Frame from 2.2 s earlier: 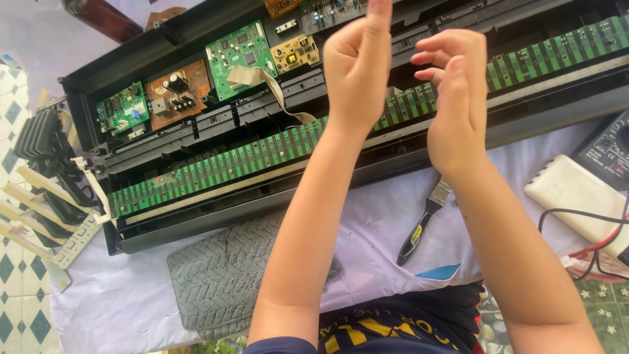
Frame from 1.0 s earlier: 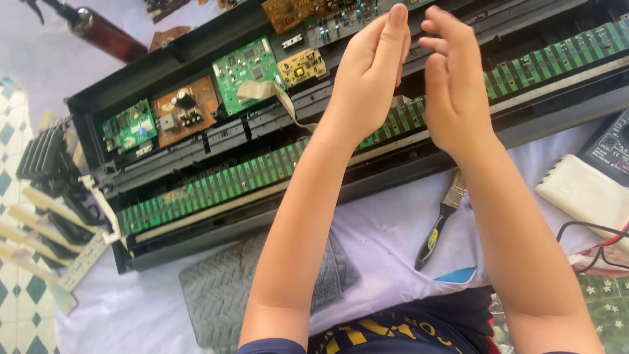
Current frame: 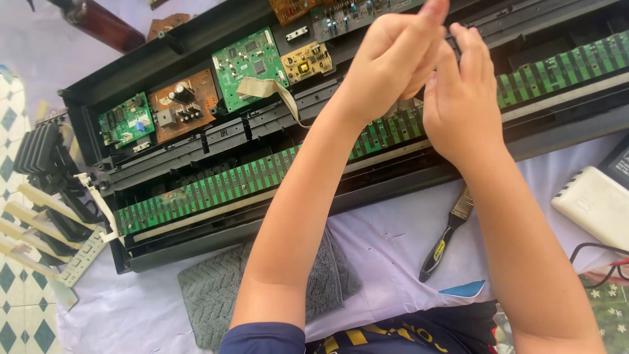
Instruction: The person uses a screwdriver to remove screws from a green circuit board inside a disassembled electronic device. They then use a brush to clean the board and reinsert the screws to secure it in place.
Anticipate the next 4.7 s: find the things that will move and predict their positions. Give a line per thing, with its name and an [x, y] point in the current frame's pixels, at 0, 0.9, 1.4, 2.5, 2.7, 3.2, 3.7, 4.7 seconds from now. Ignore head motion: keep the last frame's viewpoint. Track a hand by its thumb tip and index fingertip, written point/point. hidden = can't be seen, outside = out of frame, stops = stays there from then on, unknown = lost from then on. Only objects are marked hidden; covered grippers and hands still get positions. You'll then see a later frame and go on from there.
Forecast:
screwdriver with yellow end cap: hidden hidden [406, 115] [425, 109] [432, 93] [420, 93] [410, 94] hidden
left hand: [436, 9]/[402, 75] [460, 45]/[442, 99] [423, 28]/[405, 77] [488, 71]/[422, 120] [470, 61]/[423, 111] [452, 62]/[411, 100] [439, 68]/[404, 110] [439, 39]/[409, 77]
right hand: [438, 80]/[438, 42] [428, 86]/[438, 54] [420, 99]/[405, 93] [423, 105]/[439, 111] [430, 106]/[443, 115] [430, 118]/[450, 121] [436, 120]/[446, 124] [410, 107]/[406, 113]

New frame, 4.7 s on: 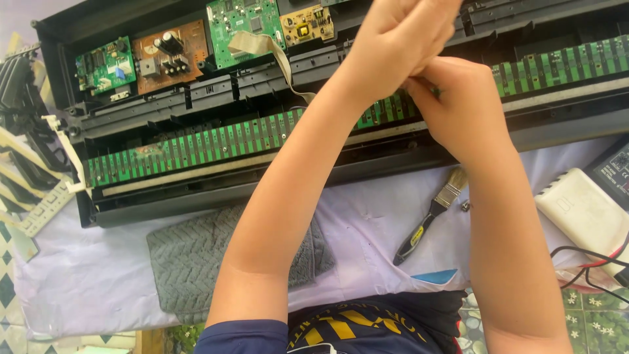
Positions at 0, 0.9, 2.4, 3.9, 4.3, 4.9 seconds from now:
screwdriver with yellow end cap: hidden hidden [299, 139] hidden [411, 26] [412, 45]
left hand: outside/[414, 37] outside/[373, 51] [245, 100]/[262, 142] [395, 23]/[423, 31] [388, 26]/[414, 12] [369, 61]/[398, 34]
right hand: [409, 81]/[404, 87] [390, 104]/[393, 82] [392, 124]/[396, 89] [377, 35]/[357, 46] [422, 29]/[386, 47] [419, 40]/[393, 72]

